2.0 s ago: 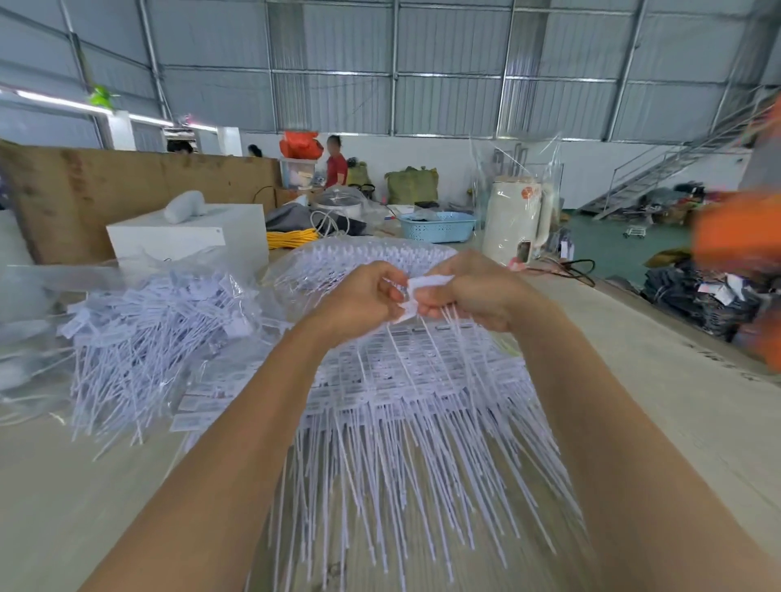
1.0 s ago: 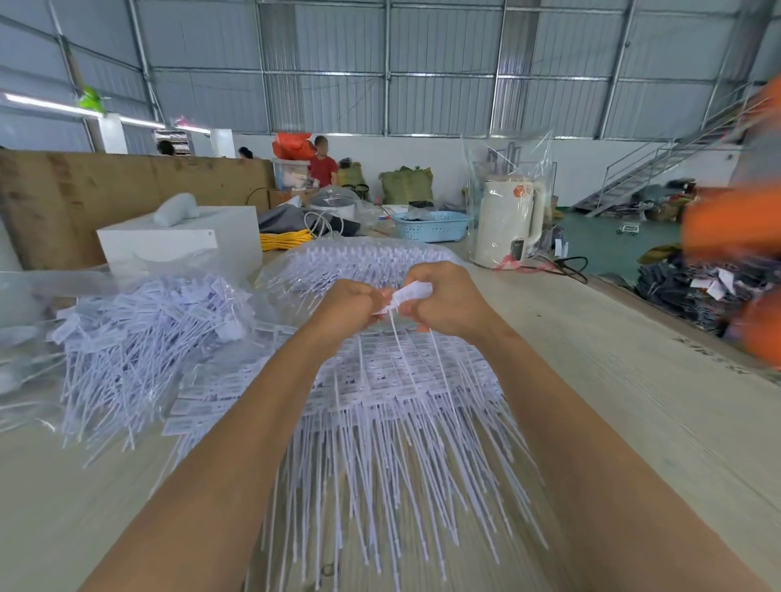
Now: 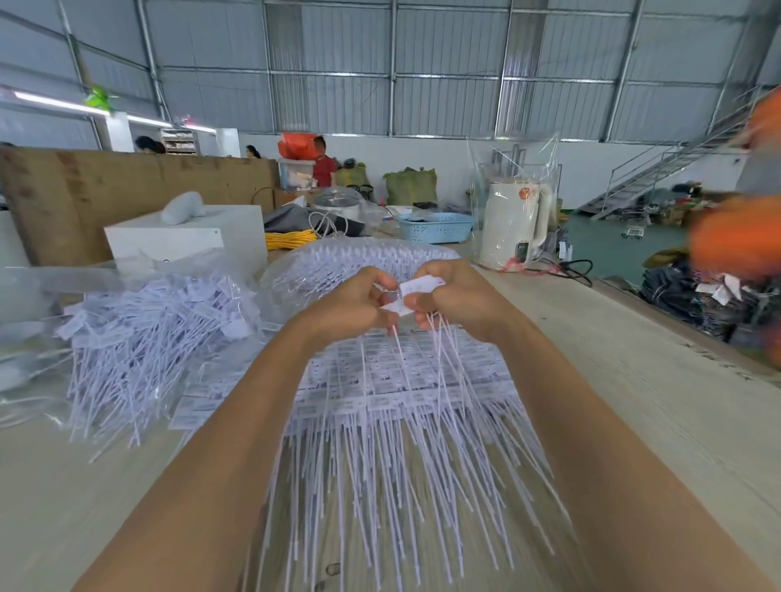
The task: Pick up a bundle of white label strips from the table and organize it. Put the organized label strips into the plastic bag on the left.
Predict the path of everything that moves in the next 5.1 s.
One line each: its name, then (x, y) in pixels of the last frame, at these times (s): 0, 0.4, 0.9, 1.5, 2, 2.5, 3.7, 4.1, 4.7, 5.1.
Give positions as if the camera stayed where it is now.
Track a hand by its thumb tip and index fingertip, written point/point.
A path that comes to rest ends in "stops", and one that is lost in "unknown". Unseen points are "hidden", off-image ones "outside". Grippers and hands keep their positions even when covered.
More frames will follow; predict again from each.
bundle of white label strips: (415, 295) (415, 297) (501, 231) (452, 273) (374, 284) (91, 315) hidden hidden hidden hidden
bundle of white label strips: hidden hidden hidden hidden hidden hidden hidden (403, 369) (408, 341) (410, 344)
left hand: (397, 315)/(397, 295) (392, 298)/(392, 322) (390, 316)/(394, 329) (465, 301)/(465, 314) (359, 316)/(370, 319) (61, 350)/(58, 383) (307, 339)/(296, 351) (389, 378)/(375, 370) (404, 336)/(400, 341) (399, 339)/(393, 355)
right hand: (410, 304)/(413, 298) (413, 308)/(419, 305) (478, 229)/(489, 218) (436, 255)/(445, 255) (378, 278)/(379, 272) (116, 324)/(118, 300) (329, 358)/(318, 360) (434, 365)/(427, 364) (412, 344)/(421, 355) (430, 323)/(429, 333)

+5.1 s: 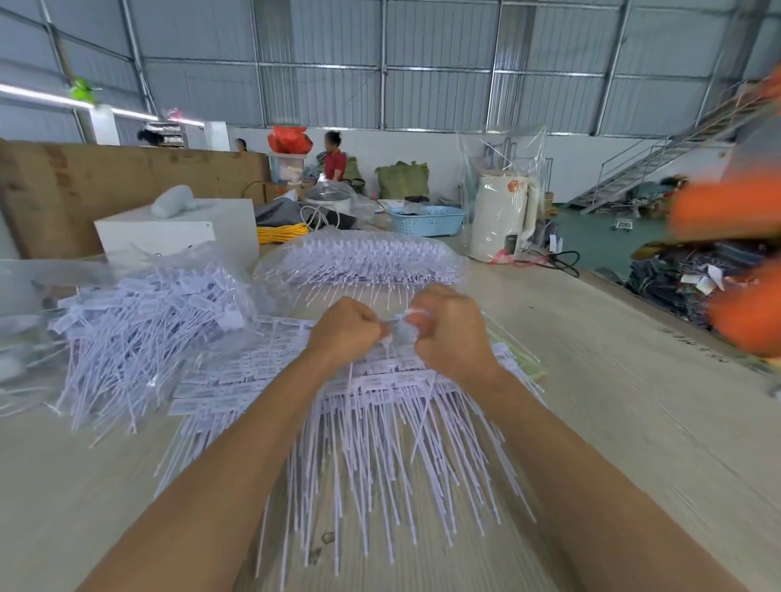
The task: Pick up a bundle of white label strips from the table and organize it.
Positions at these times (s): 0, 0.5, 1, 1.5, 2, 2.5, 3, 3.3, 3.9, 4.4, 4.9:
bundle of white label strips: (400, 331) (404, 334) (403, 324) (399, 323) (396, 293) (464, 233) (391, 308) (396, 301) (389, 295) (411, 279) (407, 270)
left hand: (390, 327)/(383, 342) (385, 331)/(408, 319) (386, 317)/(391, 326) (390, 311)/(396, 320) (387, 289)/(389, 296) (367, 285)/(371, 295) (385, 311)/(377, 287) (389, 292)/(394, 300) (386, 285)/(379, 301) (392, 278)/(396, 282) (397, 267)/(410, 282)
right hand: (418, 310)/(417, 319) (402, 320)/(403, 321) (401, 316)/(402, 321) (403, 323)/(399, 324) (408, 286)/(408, 290) (456, 218)/(457, 227) (401, 304)/(399, 305) (406, 301)/(401, 292) (406, 303)/(405, 296) (421, 258)/(419, 261) (405, 262)/(408, 257)

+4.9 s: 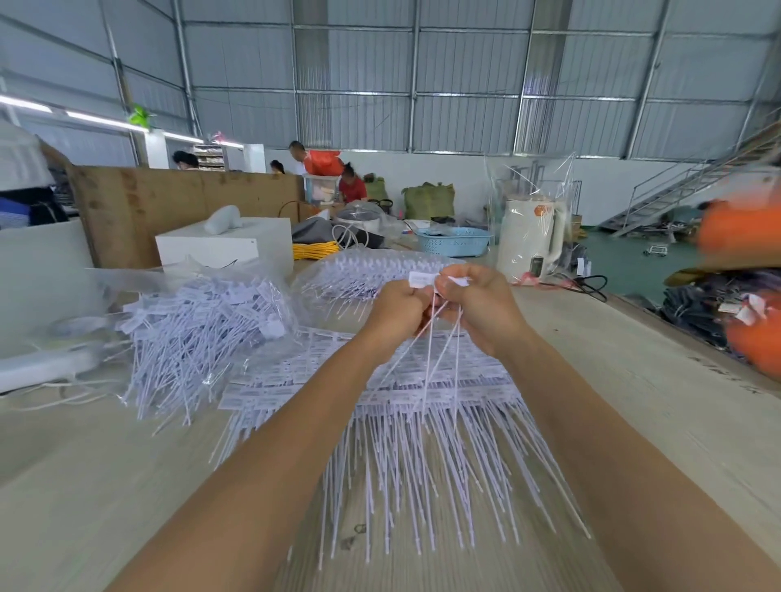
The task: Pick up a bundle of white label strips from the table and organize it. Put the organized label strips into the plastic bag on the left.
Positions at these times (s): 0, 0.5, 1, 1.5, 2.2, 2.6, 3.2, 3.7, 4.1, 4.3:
bundle of white label strips: (437, 289) (437, 296) (266, 292) (182, 315) hidden hidden hidden hidden hidden hidden
bundle of white label strips: hidden hidden hidden hidden hidden (447, 335) (435, 333) (428, 296) (437, 259) (440, 263)
left hand: (428, 286)/(440, 300) (437, 324)/(439, 337) (252, 326)/(259, 352) (146, 333)/(152, 341) (301, 319)/(289, 328) (416, 355)/(420, 351) (378, 331)/(373, 341) (404, 288)/(398, 291) (410, 248)/(406, 252) (400, 267)/(394, 271)
right hand: (435, 281)/(438, 277) (436, 276)/(434, 272) (272, 292)/(255, 269) (186, 320)/(197, 287) (363, 320)/(350, 322) (495, 358)/(480, 360) (492, 358)/(481, 372) (487, 331)/(485, 284) (509, 283)/(508, 280) (510, 260)/(512, 252)

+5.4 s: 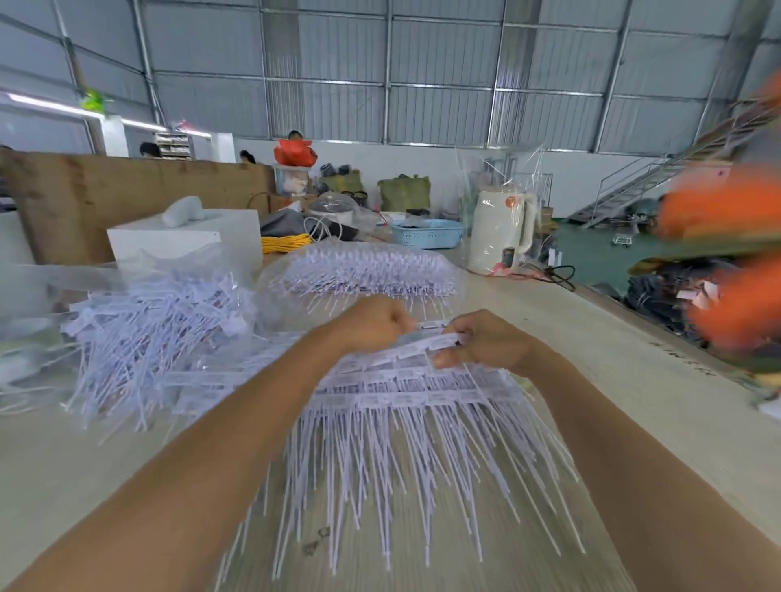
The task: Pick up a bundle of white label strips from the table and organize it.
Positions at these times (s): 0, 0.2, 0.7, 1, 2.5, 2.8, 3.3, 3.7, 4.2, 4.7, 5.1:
bundle of white label strips: (409, 350) (438, 341) (453, 333) (446, 332) (419, 323) (427, 330) (487, 268) (467, 294) (425, 323) (418, 325) (545, 248)
left hand: (413, 324)/(403, 337) (449, 337)/(442, 351) (458, 320)/(448, 350) (448, 319)/(439, 339) (423, 338)/(408, 313) (421, 333)/(411, 348) (396, 328)/(392, 341) (408, 340)/(420, 334) (418, 335)/(404, 349) (409, 317)/(402, 335) (391, 313)/(385, 328)
right hand: (434, 366)/(444, 357) (431, 358)/(440, 346) (457, 325)/(456, 334) (453, 324)/(453, 335) (416, 311)/(422, 313) (421, 325)/(422, 334) (468, 262)/(464, 268) (454, 286)/(456, 294) (424, 316)/(423, 318) (421, 324)/(418, 323) (525, 234)/(536, 234)

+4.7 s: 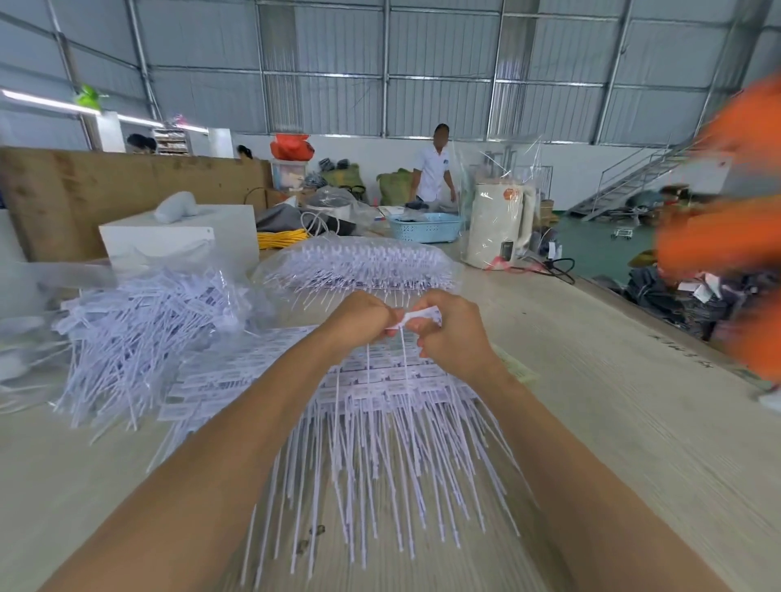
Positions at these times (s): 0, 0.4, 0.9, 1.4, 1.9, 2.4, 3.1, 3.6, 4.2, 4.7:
bundle of white label strips: (412, 320) (541, 240) (413, 318) (413, 315) (418, 319) (516, 268) (423, 331) (422, 330) (432, 305) (424, 337)
left hand: (404, 312)/(396, 330) (386, 308)/(379, 323) (415, 332)/(408, 295) (393, 307)/(375, 330) (404, 311)/(390, 334) (390, 321)/(388, 337) (410, 345)/(405, 334) (405, 323)/(396, 346) (402, 307)/(392, 317) (385, 354)/(406, 345)
right hand: (415, 319)/(412, 317) (520, 226)/(531, 225) (404, 314)/(405, 317) (410, 312)/(411, 310) (408, 322)/(409, 327) (496, 255)/(502, 257) (410, 331)/(415, 334) (412, 332)/(412, 328) (439, 298)/(432, 300) (420, 329)/(421, 331)

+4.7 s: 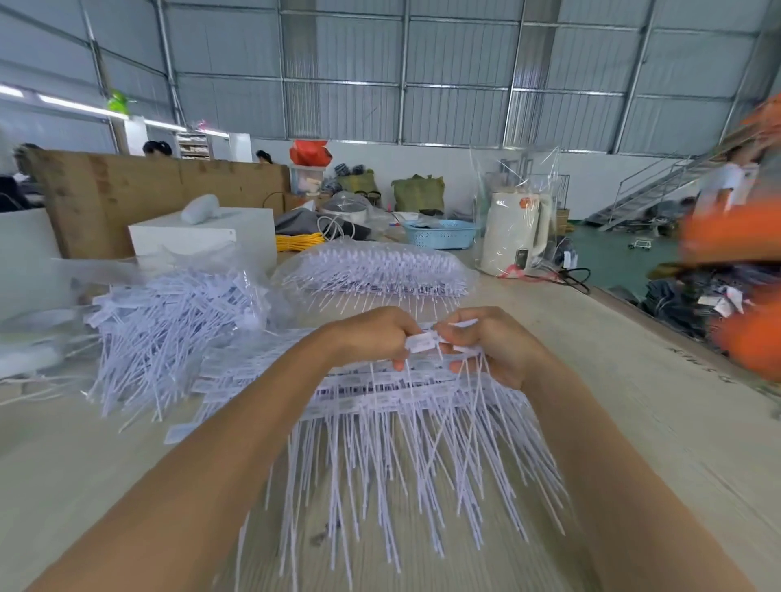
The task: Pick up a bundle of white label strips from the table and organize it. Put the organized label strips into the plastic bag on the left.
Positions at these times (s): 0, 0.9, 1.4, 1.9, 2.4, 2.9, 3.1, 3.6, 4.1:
bundle of white label strips: (439, 342) (440, 321) (430, 314) (535, 286) (491, 300) (323, 297) (188, 311) hidden hidden
left hand: (400, 356)/(421, 349) (424, 325)/(424, 326) (406, 315)/(405, 311) (407, 358)/(412, 373) (506, 337)/(495, 341) (296, 328)/(311, 349) (152, 349)/(175, 362) (110, 329)/(116, 339) (156, 324)/(149, 316)
right hand: (436, 333)/(437, 336) (428, 328)/(430, 314) (427, 313)/(427, 314) (520, 260)/(514, 264) (482, 267)/(482, 270) (312, 274)/(310, 287) (166, 302)/(176, 281) (121, 374)/(107, 355) (196, 361)/(185, 346)

